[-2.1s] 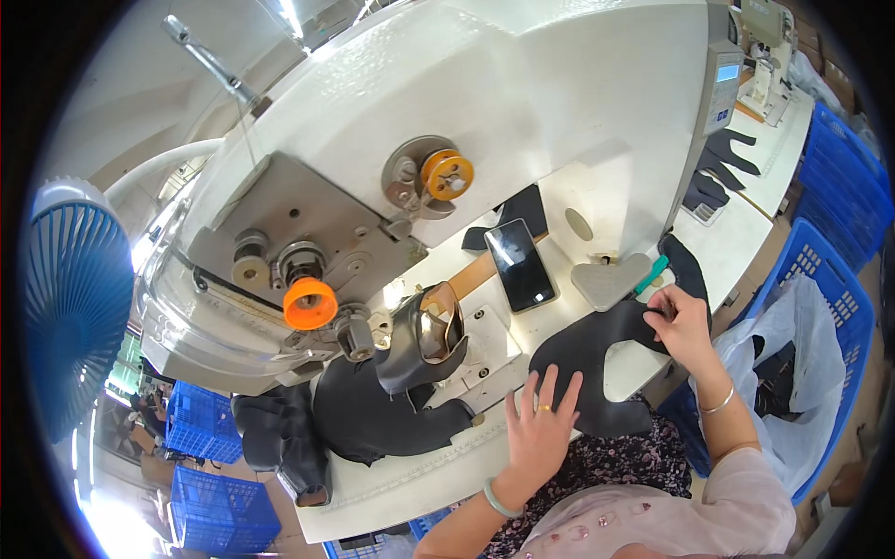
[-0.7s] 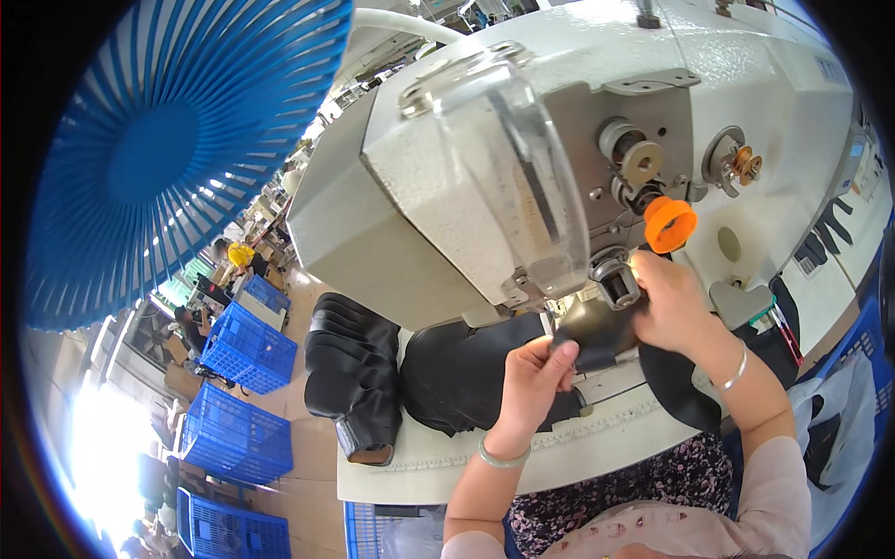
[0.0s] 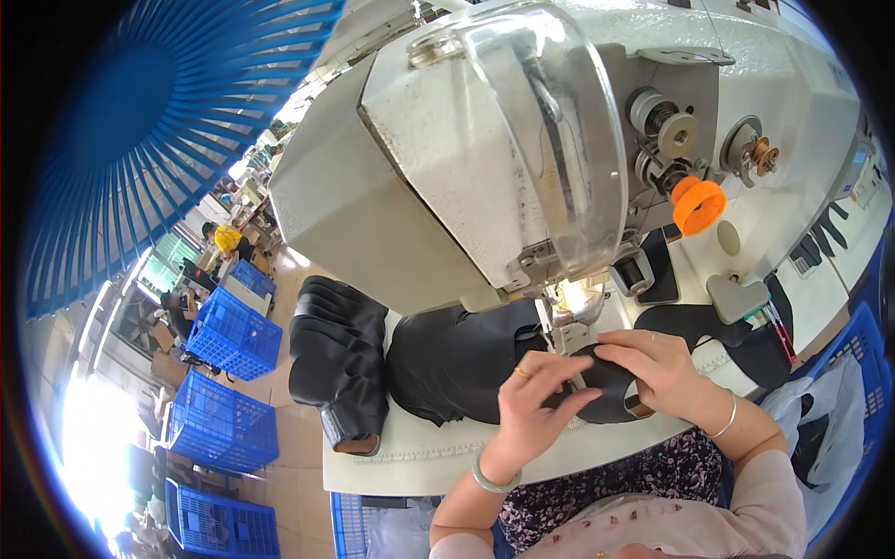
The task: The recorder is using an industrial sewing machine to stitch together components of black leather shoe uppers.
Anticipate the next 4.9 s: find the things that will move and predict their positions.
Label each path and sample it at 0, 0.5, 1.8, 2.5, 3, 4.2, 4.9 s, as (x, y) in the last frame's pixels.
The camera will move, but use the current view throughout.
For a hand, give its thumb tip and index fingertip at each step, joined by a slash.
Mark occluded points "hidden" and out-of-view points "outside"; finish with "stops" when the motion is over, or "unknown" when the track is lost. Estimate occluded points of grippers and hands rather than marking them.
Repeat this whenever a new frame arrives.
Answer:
black leather shoe upper: (607, 387) (605, 396) (598, 331) (594, 336) (592, 341) (609, 340) (606, 335)
black U-shaped lining piece: (459, 361) (459, 361) (502, 379) (547, 385) (555, 397) (564, 392) (563, 396)
left hand: (580, 379)/(575, 364) (580, 384)/(569, 376) (538, 323)/(529, 299) (529, 358)/(558, 319) (537, 349)/(559, 313) stops
right hand: (635, 367)/(606, 349) (623, 388)/(601, 369) (614, 325)/(597, 310) (608, 332)/(589, 310) (613, 330)/(597, 311) (722, 324)/(730, 287) (610, 366)/(620, 344)

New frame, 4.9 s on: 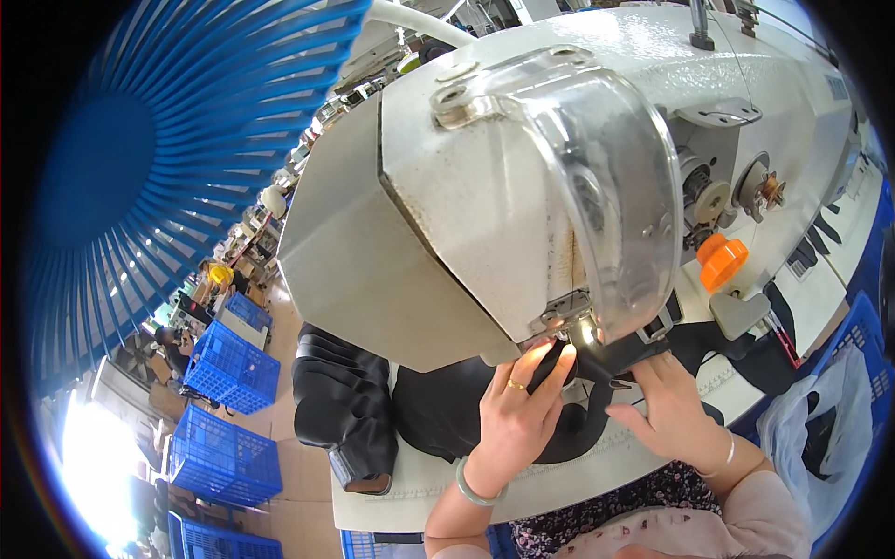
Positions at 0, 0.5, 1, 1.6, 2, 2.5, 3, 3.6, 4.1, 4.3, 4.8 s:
black leather shoe upper: (613, 362) (597, 367) (590, 371) (585, 370) (584, 368) (583, 368) (581, 362) (583, 363) (589, 361) (592, 357) (599, 353)
black U-shaped lining piece: (575, 426) (573, 420) (564, 442) (560, 434) (557, 427) (554, 432) (557, 424) (558, 424) (570, 416) (576, 411) (584, 403)
left hand: (549, 387)/(569, 350) (544, 385)/(566, 351) (547, 382)/(566, 354) (545, 377)/(564, 350) (538, 376)/(556, 352) (543, 377)/(560, 353) (540, 373)/(556, 349) (545, 377)/(562, 347) (556, 376)/(563, 345) (560, 376)/(562, 350) (569, 371)/(562, 346)
right hand: (621, 396)/(629, 373) (589, 375)/(607, 404) (591, 366)/(616, 407) (588, 357)/(607, 405) (594, 352)/(615, 392) (591, 348)/(598, 387) (589, 341)/(611, 369) (590, 329)/(612, 343) (589, 337)/(620, 316) (588, 328)/(610, 302) (586, 322)/(603, 296)

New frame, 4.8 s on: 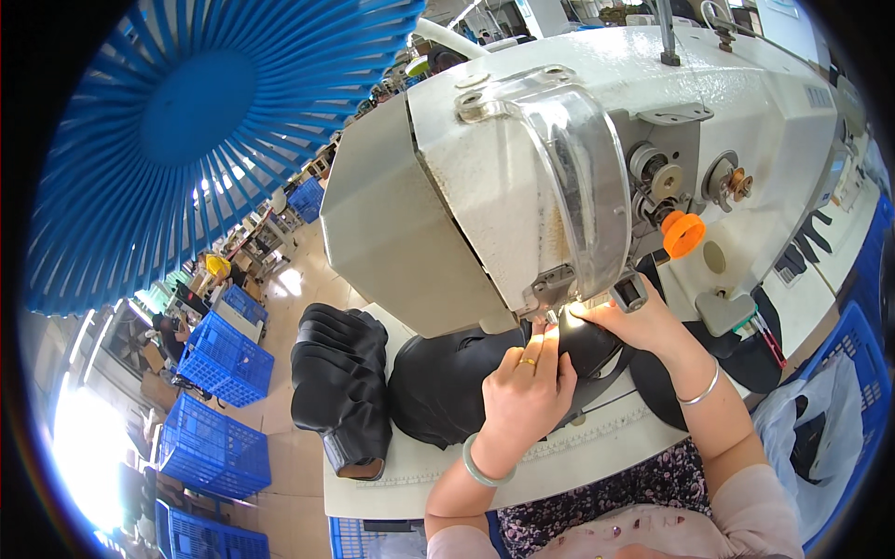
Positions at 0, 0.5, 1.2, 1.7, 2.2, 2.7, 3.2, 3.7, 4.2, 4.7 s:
black leather shoe upper: (589, 342) (586, 339) (591, 349) (595, 352) (599, 348) (605, 351) (610, 349) (611, 342) (612, 341) (612, 329)
black U-shaped lining piece: (573, 390) (546, 385) (564, 411) (576, 420) (584, 408) (581, 404) (589, 414) (596, 409) (598, 397) (597, 345)
left hand: (560, 358)/(553, 333) (505, 372)/(506, 356) (572, 381)/(588, 354) (554, 415)/(567, 393) (579, 412)/(578, 411) (536, 380)/(556, 342) (542, 381)/(562, 338) (536, 383)/(563, 340) (545, 369)/(559, 335) (543, 360)/(535, 339)
right hand: (577, 313)/(593, 291) (625, 317)/(628, 312) (603, 339)/(605, 308) (595, 327)/(606, 321) (596, 326)/(611, 325) (596, 325)/(613, 323) (596, 319)/(612, 316) (596, 303)/(614, 306) (598, 293)/(616, 293) (596, 292)/(600, 285)

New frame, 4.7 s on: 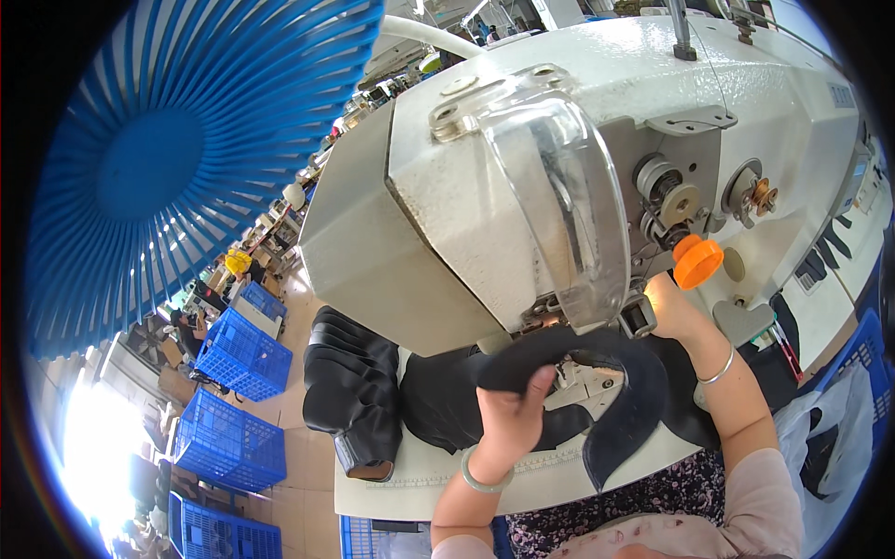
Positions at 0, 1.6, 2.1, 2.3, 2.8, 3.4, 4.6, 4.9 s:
black leather shoe upper: (625, 340) (644, 353) (632, 349) (629, 349) (614, 351) (613, 360) (606, 363) (605, 363)
black U-shaped lining piece: (608, 356) (612, 400) (601, 398) (589, 399) (564, 398) (563, 392) (578, 407) (581, 408)
left hand: (551, 371)/(545, 348) (569, 396)/(577, 356) (563, 390)/(571, 350) (546, 386)/(566, 347) (513, 378)/(557, 342) (547, 396)/(562, 351) (557, 399)/(578, 353) (560, 405)/(578, 360)
right hand: (610, 301)/(613, 293) (612, 301)/(614, 294) (608, 304)/(627, 305) (610, 301)/(627, 308) (616, 308)/(624, 314) (614, 303)/(624, 313) (616, 313)/(627, 320) (610, 316)/(620, 317)

